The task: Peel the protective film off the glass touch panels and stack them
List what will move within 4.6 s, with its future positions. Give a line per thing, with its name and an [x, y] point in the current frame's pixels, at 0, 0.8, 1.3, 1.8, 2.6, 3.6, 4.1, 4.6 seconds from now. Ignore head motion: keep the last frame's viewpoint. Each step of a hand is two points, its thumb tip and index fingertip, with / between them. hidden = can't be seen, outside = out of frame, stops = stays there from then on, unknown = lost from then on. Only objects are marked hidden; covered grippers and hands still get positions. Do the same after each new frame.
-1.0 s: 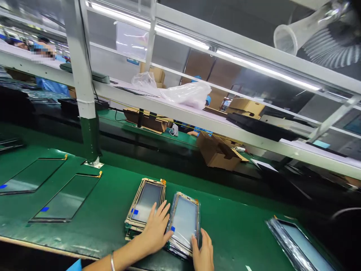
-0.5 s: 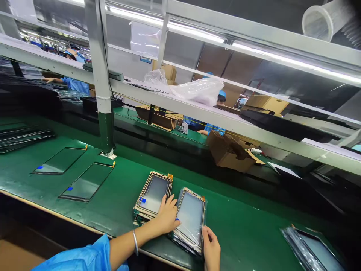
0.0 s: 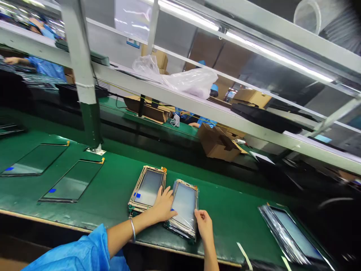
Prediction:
glass touch panel with blue tab: [184, 205] [182, 201] [187, 198] [189, 198] [189, 203] [181, 204] [186, 204] [187, 200]
clear plastic protective film: [184, 205] [182, 201] [187, 198] [189, 198] [189, 203] [181, 204] [186, 204] [187, 200]
left hand: [177, 214]/[175, 198] [185, 177]/[183, 175] [188, 169]/[189, 171] [189, 179]/[188, 182] [186, 197]/[188, 182] [180, 188]/[183, 188] [181, 189]/[185, 189] [192, 195]/[191, 186]
right hand: [196, 209]/[196, 214] [196, 210]/[194, 209] [198, 195]/[197, 197] [202, 192]/[199, 196] [204, 199]/[199, 198] [193, 198]/[193, 198] [202, 201]/[200, 205] [189, 206]/[185, 199]

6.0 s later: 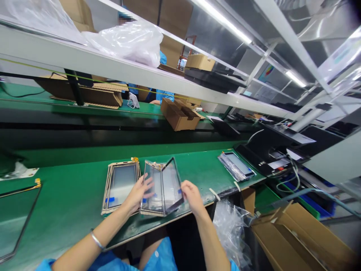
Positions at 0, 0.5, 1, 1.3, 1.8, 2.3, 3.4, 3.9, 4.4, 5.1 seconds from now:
glass touch panel with blue tab: [171, 185] [194, 187] [155, 195] [160, 196] [162, 200] [169, 213] hidden hidden [173, 221] [146, 236]
clear plastic protective film: [171, 185] [194, 187] [155, 195] [160, 196] [162, 197] [183, 191] [198, 208] [242, 211] hidden hidden
left hand: [151, 186]/[147, 173] [168, 179]/[166, 169] [150, 187]/[156, 180] [154, 185]/[154, 180] [162, 198]/[160, 182] [163, 209]/[164, 202] unknown
right hand: [182, 187]/[185, 193] [202, 186]/[206, 195] [149, 230]/[149, 215] [158, 230]/[154, 217] [173, 194]/[169, 200] [209, 184]/[207, 186] [234, 216]/[228, 220] [247, 210]/[243, 210] [221, 198]/[215, 204] [181, 202]/[177, 204]

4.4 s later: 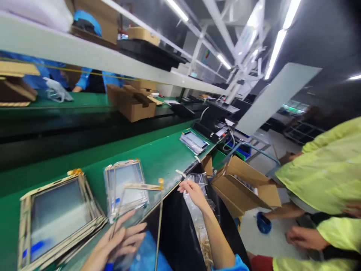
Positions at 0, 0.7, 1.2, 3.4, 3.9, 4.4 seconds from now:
glass touch panel with blue tab: [136, 230] outside outside [72, 238] [101, 221] [82, 224]
tan adhesive backing strip: hidden hidden [106, 239] [174, 230] hidden hidden
left hand: [124, 225]/[133, 212] [94, 254]/[110, 239] outside/[109, 263] [69, 229]/[89, 216] [91, 218]/[99, 201] [70, 234]/[78, 211]
right hand: [183, 180]/[180, 186] [142, 205]/[140, 207] [125, 215]/[127, 220] [207, 222]/[211, 225] unknown

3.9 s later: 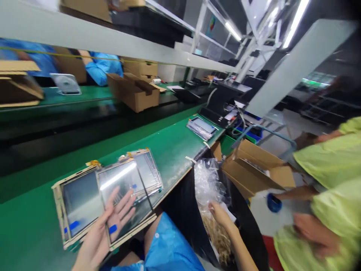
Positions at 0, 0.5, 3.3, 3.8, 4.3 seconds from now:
glass touch panel with blue tab: [125, 202] [115, 202] outside hidden hidden
left hand: [115, 199]/[119, 186] [101, 212]/[103, 194] outside unknown

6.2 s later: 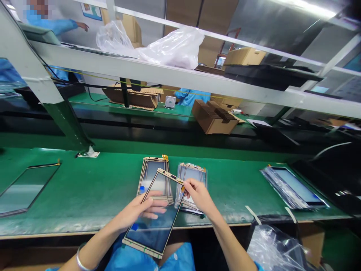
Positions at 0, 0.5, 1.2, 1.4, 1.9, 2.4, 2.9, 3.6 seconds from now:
glass touch panel with blue tab: [156, 213] [149, 232] [148, 227] [155, 233] [160, 222] [165, 182] [169, 191] [178, 217]
tan adhesive backing strip: hidden [162, 204] [229, 212] hidden hidden hidden hidden hidden
tan adhesive backing strip: hidden hidden hidden hidden [178, 225] outside hidden hidden
left hand: [155, 197]/[161, 194] [160, 217]/[164, 219] [155, 202]/[160, 207] [166, 216]/[169, 221] [166, 203]/[171, 204] [164, 184]/[168, 170] [162, 188]/[165, 175] [163, 199]/[179, 196]
right hand: [183, 183]/[183, 192] [179, 194]/[177, 199] [245, 208]/[247, 213] [196, 202]/[193, 198] [204, 227]/[202, 235] outside [195, 222]/[193, 224] [248, 173]/[248, 177]

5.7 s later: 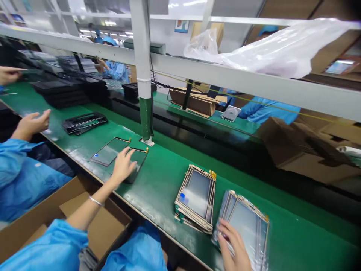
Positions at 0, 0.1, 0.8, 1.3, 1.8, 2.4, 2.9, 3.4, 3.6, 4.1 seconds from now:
glass touch panel with blue tab: [197, 193] [197, 193] [199, 189] [199, 190] [203, 187] [203, 224] [195, 239] [198, 250] [194, 251] [190, 250]
left hand: [143, 164]/[140, 152] [160, 170]/[161, 161] [199, 183]/[198, 170] [193, 186]/[191, 174] [203, 181]/[200, 171] [204, 210]/[207, 204] [201, 228]/[209, 227] [202, 244]/[213, 249] [203, 236]/[209, 238] [200, 240]/[207, 246]
right hand: [215, 232]/[213, 223] [209, 220]/[209, 211] [204, 205]/[208, 194] [207, 199]/[209, 193] [206, 197]/[210, 189] [251, 206]/[234, 214] [237, 233]/[232, 235] [241, 241]/[235, 244] [246, 251]/[237, 252] [236, 237]/[233, 240]

